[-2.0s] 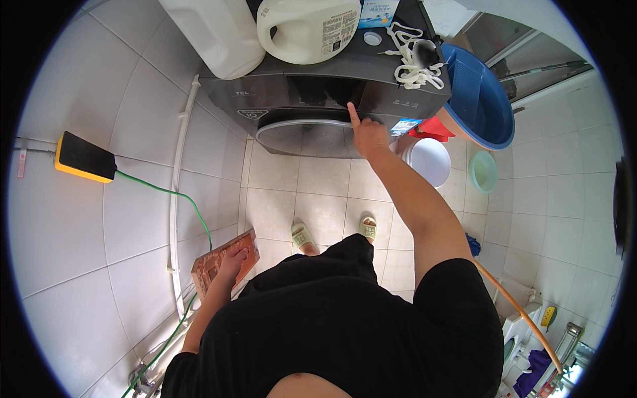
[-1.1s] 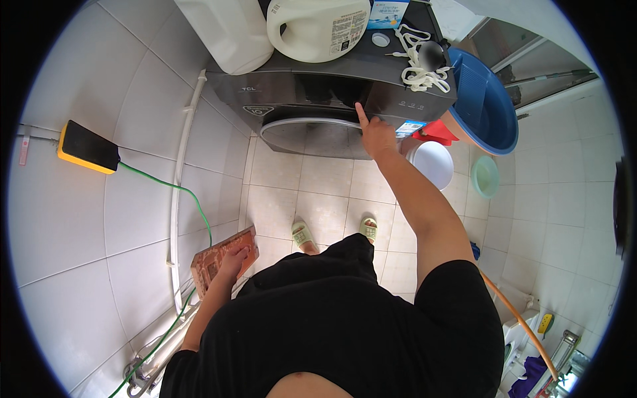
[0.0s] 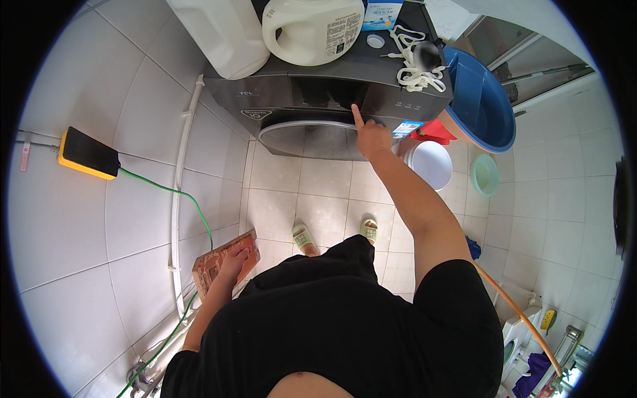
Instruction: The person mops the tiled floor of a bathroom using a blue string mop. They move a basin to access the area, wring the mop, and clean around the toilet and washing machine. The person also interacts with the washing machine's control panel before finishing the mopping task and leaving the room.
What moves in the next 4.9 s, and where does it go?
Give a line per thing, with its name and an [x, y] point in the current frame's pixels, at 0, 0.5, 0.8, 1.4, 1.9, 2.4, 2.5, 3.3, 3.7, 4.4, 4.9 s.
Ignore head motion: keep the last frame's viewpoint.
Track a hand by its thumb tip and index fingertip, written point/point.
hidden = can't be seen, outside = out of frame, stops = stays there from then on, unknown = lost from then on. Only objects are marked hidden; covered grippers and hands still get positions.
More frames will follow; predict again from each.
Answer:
right hand: [367, 134]/[356, 106] [366, 134]/[357, 107] [365, 134]/[357, 107] [365, 134]/[356, 107] [363, 134]/[356, 107] [352, 142]/[348, 114] [349, 142]/[345, 114] [349, 144]/[343, 115] [345, 142]/[341, 114] [345, 144]/[342, 112] [354, 134]/[342, 108]

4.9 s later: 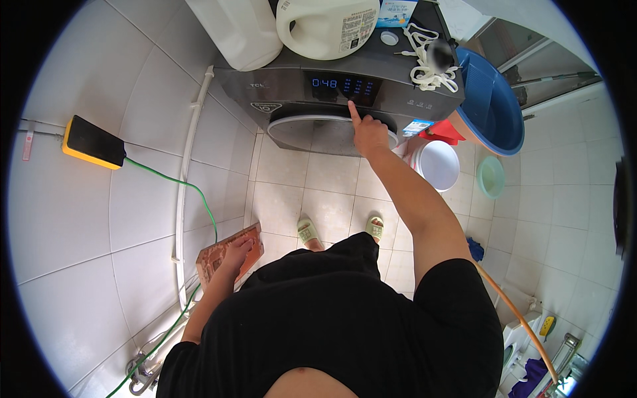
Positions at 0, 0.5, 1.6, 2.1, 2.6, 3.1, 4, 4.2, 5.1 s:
blue string mop with wooden handle: [502, 294] [502, 294] [502, 294] [502, 294] [502, 294] [502, 294] [508, 301] [517, 244] [404, 269]
left hand: [251, 241]/[254, 240] [252, 239]/[255, 239] [281, 234]/[282, 235] [341, 239]/[338, 237] [435, 277]/[429, 275] [457, 267]/[452, 265] [499, 272]/[493, 267] [522, 285]/[521, 277] [448, 356]/[443, 357]
right hand: [364, 130]/[353, 103] [364, 130]/[353, 104] [394, 249]/[401, 241] [430, 296]/[431, 294] [457, 337]/[455, 334] [487, 335]/[487, 335] [544, 313]/[542, 314] [544, 276]/[544, 276] [467, 277]/[460, 279]

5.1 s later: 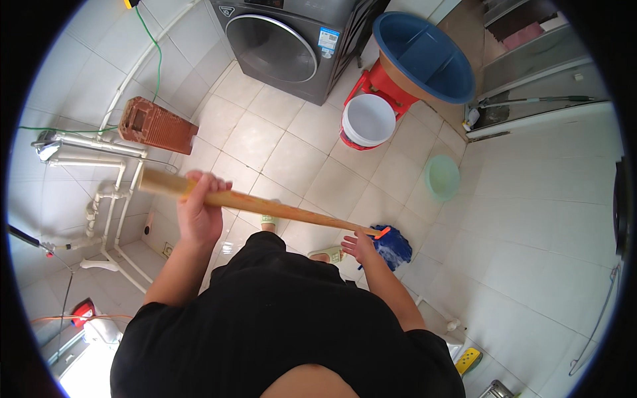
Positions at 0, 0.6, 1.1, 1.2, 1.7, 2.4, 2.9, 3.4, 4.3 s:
blue string mop with wooden handle: [304, 216] [290, 231] [291, 239] [293, 230] [327, 204] [447, 291] [446, 298] [454, 264] [452, 245]
left hand: [207, 178]/[203, 179] [160, 186]/[161, 184] [150, 171]/[154, 167] [154, 161]/[158, 157] [264, 169]/[267, 160] [325, 209]/[329, 202] [312, 205]/[315, 200] [291, 197]/[295, 193] [281, 190]/[285, 187]
right hand: [358, 227]/[353, 234] [329, 231]/[329, 231] [326, 239]/[323, 240] [331, 232]/[328, 233] [318, 208]/[328, 192] [462, 292]/[462, 294] [466, 308]/[466, 308] [466, 260]/[468, 260] [455, 233]/[459, 234]

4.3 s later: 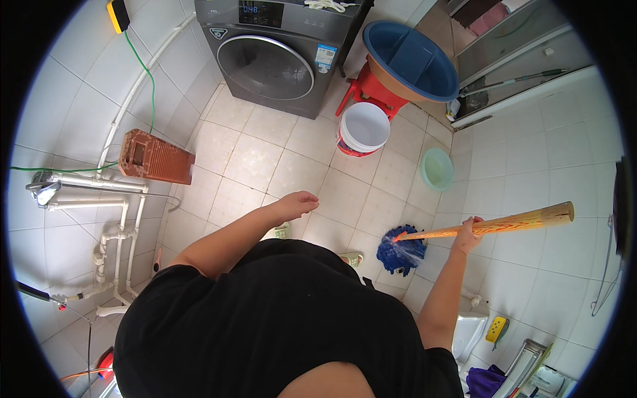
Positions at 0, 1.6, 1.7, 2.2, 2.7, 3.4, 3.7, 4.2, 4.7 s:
blue string mop with wooden handle: [463, 230] [452, 226] [451, 227] [446, 227] [376, 219] [374, 234] [332, 241] [344, 222] [349, 228]
right hand: [470, 218]/[473, 218] [454, 214]/[458, 213] [454, 215]/[457, 213] [447, 213]/[451, 211] [373, 222]/[377, 213] [374, 233]/[368, 233] [352, 241]/[352, 242] [356, 232]/[348, 235] [362, 233]/[360, 234]

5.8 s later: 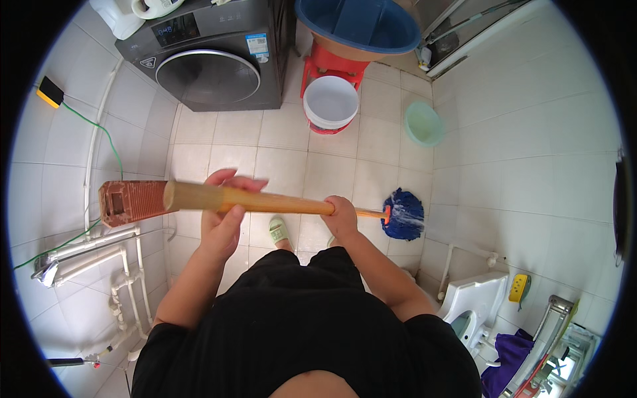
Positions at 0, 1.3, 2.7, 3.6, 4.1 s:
blue string mop with wooden handle: [318, 207] [493, 250] [490, 257] [529, 239] [512, 257]
left hand: [240, 208]/[236, 165] [430, 172]/[425, 172] [459, 158]/[453, 161] unknown
right hand: [324, 211]/[328, 197] [504, 250]/[499, 252] [498, 264]/[497, 265] [561, 278]/[560, 274] [541, 315]/[542, 309]

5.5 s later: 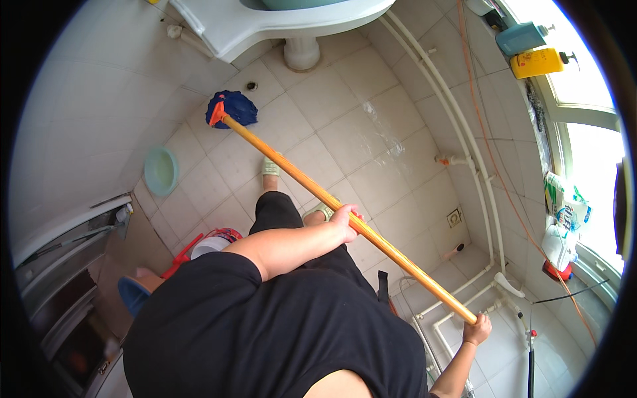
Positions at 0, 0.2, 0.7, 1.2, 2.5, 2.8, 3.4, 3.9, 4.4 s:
blue string mop with wooden handle: [323, 196] [330, 198] [384, 207] [397, 133] [442, 296] [433, 265] [421, 123] [442, 166] [436, 204]
left hand: [354, 204]/[351, 210] [322, 179]/[320, 186] [384, 211]/[382, 213] [389, 124]/[389, 129] [436, 295]/[434, 298] [429, 277]/[428, 279] [403, 109]/[398, 111] [413, 176]/[421, 164] [422, 221]/[422, 210]
right hand: [471, 318]/[475, 319] [461, 311]/[468, 309] [473, 373]/[479, 369] [430, 298]/[438, 291] outside outside [469, 240]/[474, 223] [489, 320]/[497, 307] [514, 330]/[526, 325]

